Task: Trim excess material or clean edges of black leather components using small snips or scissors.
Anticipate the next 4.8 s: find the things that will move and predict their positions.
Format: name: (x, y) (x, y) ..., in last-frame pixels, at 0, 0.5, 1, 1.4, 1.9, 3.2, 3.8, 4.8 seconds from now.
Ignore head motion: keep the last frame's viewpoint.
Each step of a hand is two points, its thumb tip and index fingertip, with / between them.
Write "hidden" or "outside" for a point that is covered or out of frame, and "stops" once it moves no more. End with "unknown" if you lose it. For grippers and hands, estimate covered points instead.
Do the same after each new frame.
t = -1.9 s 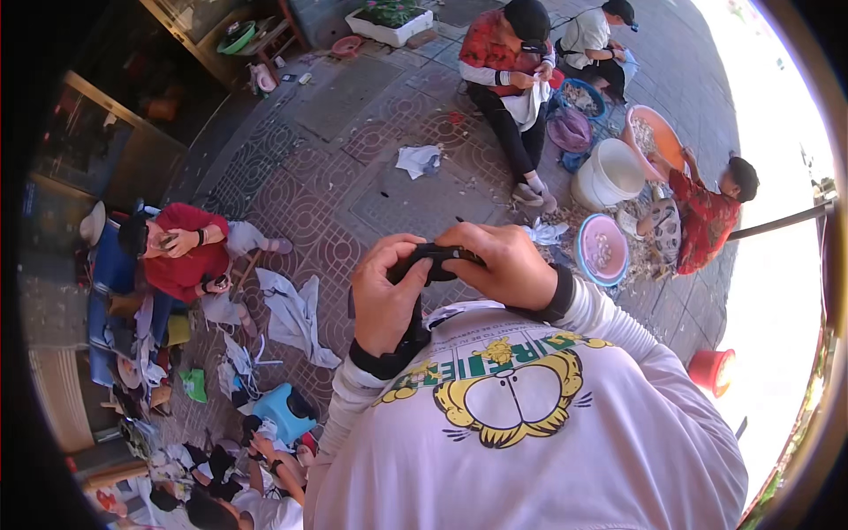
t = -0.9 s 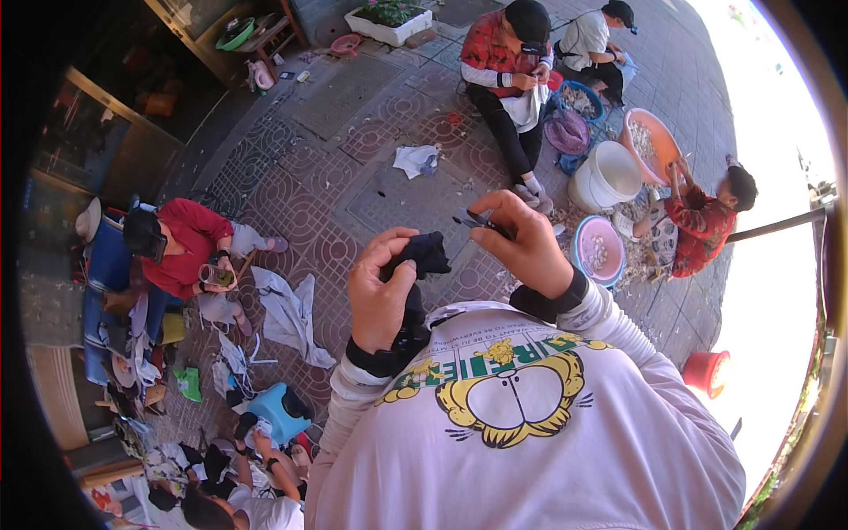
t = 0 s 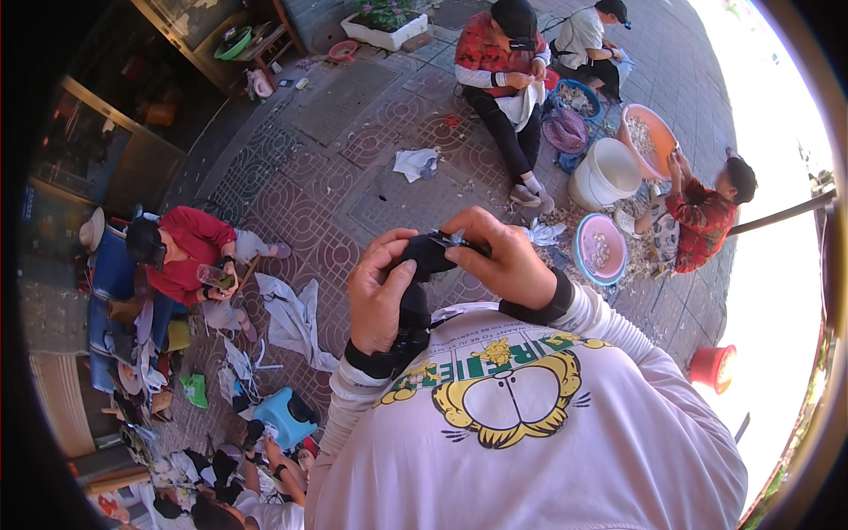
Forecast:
black leather piece: (423, 260) (420, 257) (422, 271) (406, 281) (405, 257) (415, 243) (420, 247) (416, 287)
small black thread snips: (464, 244) (468, 247) (439, 240) (423, 247) (426, 229) (445, 220) (440, 223) (415, 240)
left hand: (413, 267)/(423, 247) (403, 265)/(416, 240) (406, 268)/(417, 239) (395, 255)/(402, 242) (403, 232)/(405, 213) (420, 223)/(421, 205) (425, 227)/(426, 214) (417, 222)/(420, 212)
right hand: (456, 253)/(455, 230) (457, 265)/(451, 237) (433, 253)/(438, 231) (420, 261)/(421, 242) (429, 236)/(428, 220) (441, 226)/(440, 206) (443, 231)/(442, 214) (417, 261)/(406, 240)

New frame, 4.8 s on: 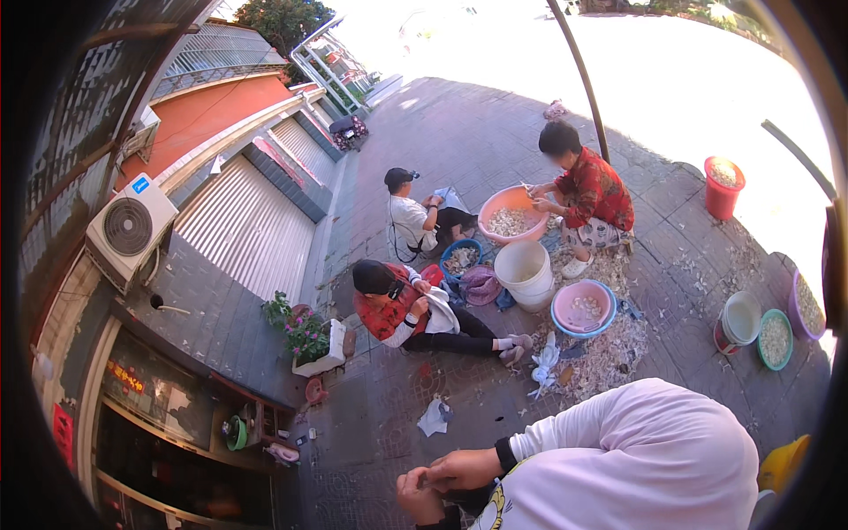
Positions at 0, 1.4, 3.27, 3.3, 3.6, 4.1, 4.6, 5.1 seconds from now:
black leather piece: (461, 500) (450, 487) (450, 495) (450, 495) (449, 492) (449, 488) (458, 487) (461, 482)
small black thread snips: (432, 482) (446, 474) (444, 462) (444, 463) (440, 458) (439, 450) (436, 460) (436, 459)
left hand: (428, 472)/(425, 467) (420, 478)/(419, 467) (438, 494)/(438, 488) (436, 495)/(436, 488) (439, 495)/(435, 488) (435, 491)/(437, 487) (444, 489)/(445, 486) (452, 486)/(453, 482)
right hand: (444, 490)/(428, 486) (449, 482)/(443, 473) (456, 486)/(448, 477) (456, 486)/(447, 478) (449, 479)/(449, 477) (446, 476)/(441, 471) (440, 474)/(443, 474) (439, 470)/(447, 472)

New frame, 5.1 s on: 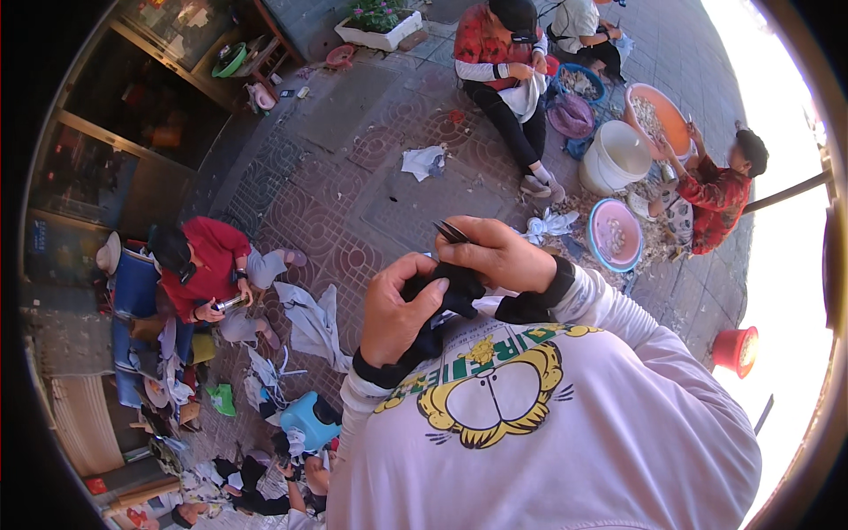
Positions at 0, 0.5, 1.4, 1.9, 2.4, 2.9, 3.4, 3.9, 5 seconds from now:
black leather piece: (453, 289) (461, 289) (484, 283) (435, 266) (441, 297) (459, 286) (467, 275) (449, 282) (461, 298)
small black thread snips: (454, 235) (486, 226) (514, 240) (499, 264) (476, 267) (472, 236) (477, 223) (480, 228) (479, 245)
left hand: (441, 285)/(443, 278) (445, 282)/(454, 281) (482, 280)/(481, 273) (432, 279)/(433, 267) (426, 286)/(426, 268) (440, 283)/(440, 269) (440, 268)/(442, 262) (422, 260)/(429, 260) (447, 287)/(449, 269)
right hand: (447, 253)/(448, 260) (467, 245)/(467, 249) (496, 253)/(501, 249) (474, 278)/(475, 266) (456, 282)/(449, 270) (464, 257)/(459, 262) (469, 240)/(466, 252) (463, 246)/(460, 256) (456, 263)/(456, 261)

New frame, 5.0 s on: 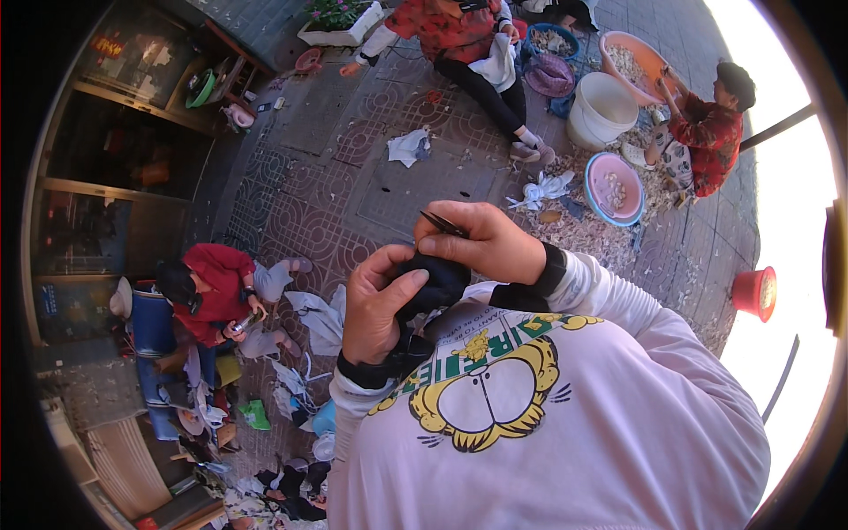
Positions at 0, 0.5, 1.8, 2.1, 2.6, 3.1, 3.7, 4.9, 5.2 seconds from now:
black leather piece: (436, 284) (435, 275) (415, 264) (414, 265) (413, 263) (430, 262) (414, 259) (439, 263) (453, 300)
small black thread snips: (445, 225) (446, 217) (445, 242) (447, 240) (441, 240) (436, 205) (452, 235) (452, 222) (499, 147)
left hand: (419, 274)/(421, 255) (425, 278)/(425, 261) (409, 258)/(400, 242) (407, 257)/(400, 242) (408, 255)/(402, 245) (450, 282)/(447, 271) (407, 256)/(404, 228) (429, 266)/(435, 248) (452, 308)/(464, 307)
right hand: (424, 248)/(425, 246) (427, 242)/(431, 237) (446, 258)/(433, 226) (449, 252)/(436, 223) (438, 259)/(429, 225) (439, 231)/(430, 205) (444, 255)/(432, 223) (453, 242)/(446, 210) (490, 162)/(493, 135)

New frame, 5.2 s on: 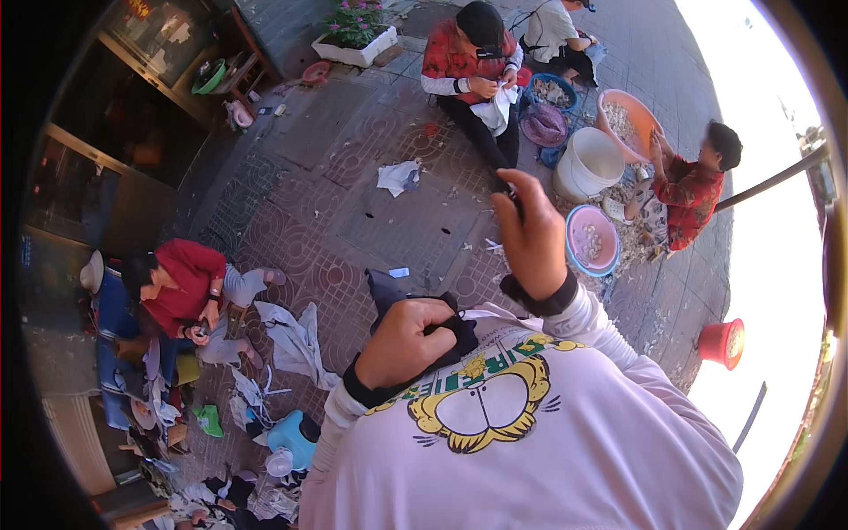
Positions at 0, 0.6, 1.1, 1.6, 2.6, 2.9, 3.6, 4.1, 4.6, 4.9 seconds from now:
black leather piece: (444, 325) (436, 310) (415, 308) (419, 309) (421, 313) (419, 318) (416, 308) (418, 303) (422, 290) (422, 293)
small black thread snips: (507, 189) (442, 265) (531, 173) (430, 268) (434, 265) (427, 270) (417, 261) (428, 251) hidden hidden
left hand: (443, 332)/(453, 333) (428, 305)/(438, 300) (406, 307)/(414, 288) (405, 288)/(414, 283) (399, 300)/(404, 295) (396, 295)/(402, 292) (388, 274)/(394, 282) (395, 288)/(405, 281) (403, 287)/(411, 279) (405, 287)/(412, 276)
right hand: (496, 202)/(504, 178) (431, 287)/(426, 269) (508, 184)/(513, 198) (425, 285)/(418, 272) (425, 286)/(427, 290) (419, 294)/(413, 294) (411, 280)/(410, 279) (419, 271)/(417, 272) (454, 255)/(436, 249) (453, 276)/(439, 268)

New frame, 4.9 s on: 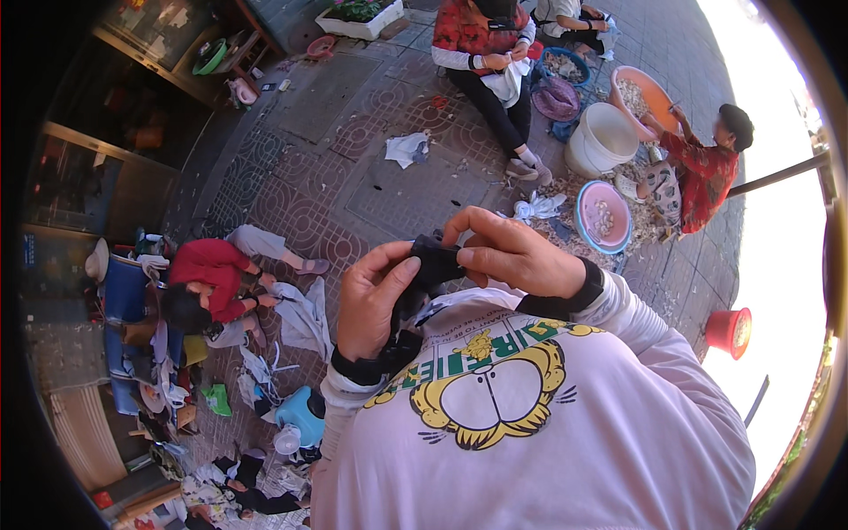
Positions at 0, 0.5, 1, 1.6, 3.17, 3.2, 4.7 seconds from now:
black leather piece: (432, 268) (437, 274) (435, 275) (442, 287) (379, 312) (379, 310) (359, 306)
small black thread snips: hidden hidden hidden hidden (385, 249) (383, 247) (349, 240)
left hand: (414, 262)/(420, 249) (429, 274)/(428, 255) (433, 271)/(432, 251) (448, 278)/(443, 261) (351, 314)/(359, 308) (354, 314)/(361, 308) (357, 317)/(352, 300)
right hand: (465, 249)/(449, 241) (459, 267)/(451, 258) (453, 266)/(447, 255) (451, 276)/(446, 263) (388, 270)/(396, 274) (388, 271)/(397, 275) (345, 263)/(360, 264)

